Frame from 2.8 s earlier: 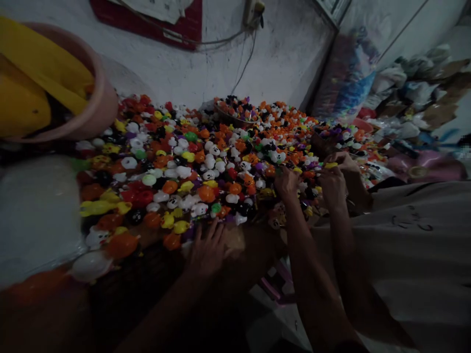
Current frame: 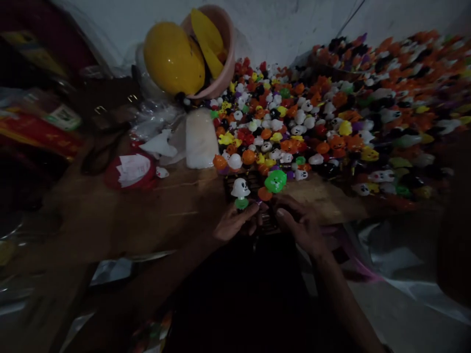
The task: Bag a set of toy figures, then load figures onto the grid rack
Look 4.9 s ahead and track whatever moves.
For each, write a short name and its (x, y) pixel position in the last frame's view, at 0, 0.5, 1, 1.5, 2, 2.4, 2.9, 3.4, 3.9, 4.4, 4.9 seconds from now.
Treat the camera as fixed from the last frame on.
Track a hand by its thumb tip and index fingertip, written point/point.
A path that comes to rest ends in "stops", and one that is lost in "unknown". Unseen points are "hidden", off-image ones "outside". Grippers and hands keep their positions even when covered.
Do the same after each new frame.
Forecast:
black grid rack: (254, 201) (254, 201) (243, 205) (242, 203) (245, 202) (239, 200) (232, 196) (232, 196) (242, 206) (252, 211) (250, 209)
green toy figure with orange base: (274, 182) (291, 181) (274, 158) (260, 161) (259, 160) (257, 159) (254, 162) stops
white ghost figure with green base: (241, 189) (226, 225) (234, 237) (235, 234) (234, 232) (230, 221) (238, 202) (246, 182) (255, 189) (238, 197) (228, 198)
left hand: (265, 205)/(264, 215) (237, 227)/(243, 221) (223, 227)/(238, 213) (225, 228)/(237, 213) (228, 226)/(238, 213) (231, 221)/(237, 209) (229, 215)/(231, 191) (223, 213)/(228, 196) (219, 197)/(215, 184) (223, 195)/(226, 191) (225, 192)/(227, 191)
right hand: (275, 209)/(269, 200) (271, 202)/(267, 204) (256, 173)/(257, 172) (250, 175)/(252, 175) unknown

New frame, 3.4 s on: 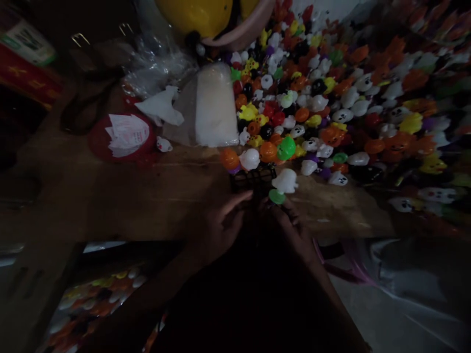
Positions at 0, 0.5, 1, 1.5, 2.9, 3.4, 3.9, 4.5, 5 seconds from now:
black grid rack: (255, 191) (260, 200) (272, 209) (271, 208) hidden hidden (265, 201) (271, 207) (274, 211)
white ghost figure with green base: (285, 182) (301, 198) (263, 199) (249, 195) stops
orange pumpkin figure: hidden hidden hidden hidden hidden (401, 151) (316, 167) (269, 184) (275, 186)
left hand: (241, 211)/(251, 192) (233, 185)/(230, 168) (239, 184)/(242, 179) (242, 182)/(244, 179) unknown
right hand: (269, 206)/(261, 201) (272, 215)/(259, 210) (251, 201)/(254, 198) (246, 197)/(245, 195) (342, 197)/(332, 187) (389, 175)/(381, 171) (299, 188)/(298, 178) (257, 188)/(255, 190) (258, 191)/(253, 190)

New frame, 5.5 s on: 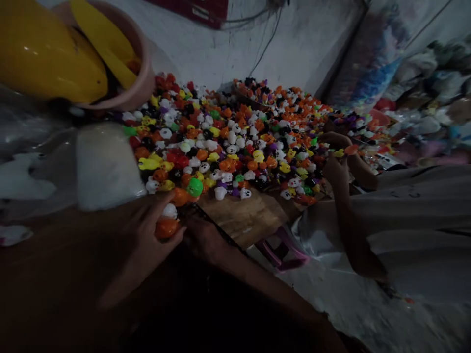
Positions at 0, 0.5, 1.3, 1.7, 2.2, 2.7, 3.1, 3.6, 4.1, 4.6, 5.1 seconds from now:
orange pumpkin figure: hidden hidden (241, 184) (204, 197) (186, 206) (191, 208) (185, 212) stops
right hand: (184, 235)/(179, 230) (277, 179)/(277, 177) (234, 203)/(231, 206) (196, 216)/(196, 211) (184, 220)/(182, 220) (186, 220)/(187, 223) (185, 222)/(183, 222) (186, 233)/(182, 228) (280, 164)/(278, 158) (216, 219)/(215, 206) (233, 221)/(228, 220)

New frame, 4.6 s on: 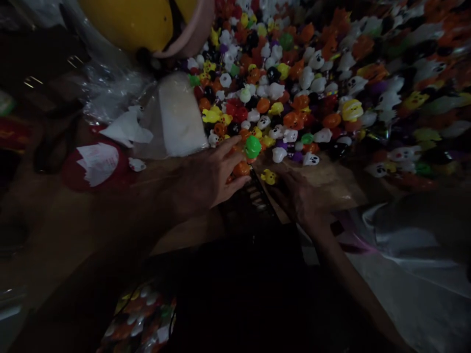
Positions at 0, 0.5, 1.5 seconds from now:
yellow toy figure: (269, 176) (269, 180) (278, 161)
left hand: (245, 177)/(245, 162) (242, 178)/(243, 166) (210, 171)/(211, 144)
right hand: (273, 186)/(273, 172) (291, 192)/(284, 189) (257, 179)/(259, 181)

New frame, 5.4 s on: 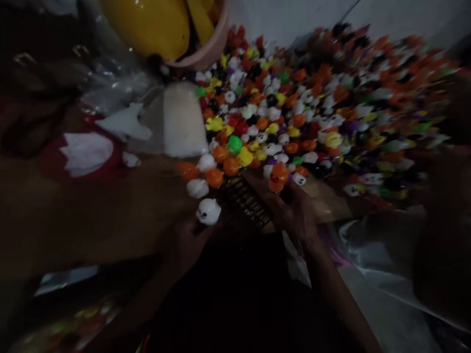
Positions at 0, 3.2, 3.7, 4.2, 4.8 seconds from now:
orange pumpkin figure: (278, 176) hidden (220, 197) (208, 199) (208, 199)
white ghost figure: (208, 212) (186, 228) (198, 225) (248, 221) (219, 194)
left hand: (216, 221)/(212, 218) (198, 228)/(197, 225) (200, 230)/(198, 224) unknown

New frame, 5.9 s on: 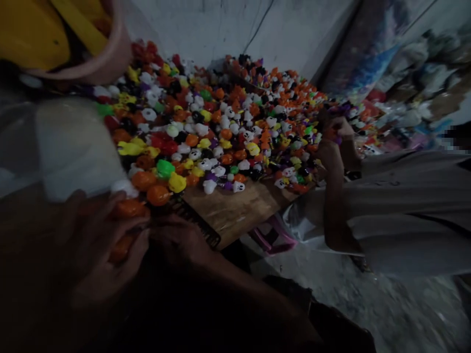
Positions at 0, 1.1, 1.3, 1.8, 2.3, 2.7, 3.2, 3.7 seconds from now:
orange pumpkin figure with pink base: hidden hidden (258, 141) (241, 168) (216, 202) (193, 201) (172, 208) (169, 208)
right hand: (157, 234)/(142, 239) (262, 166)/(265, 161) (257, 158)/(259, 153) (247, 180)/(245, 173) (233, 217)/(229, 211) (191, 220)/(191, 215) (156, 222)/(153, 227) (153, 224)/(153, 225)

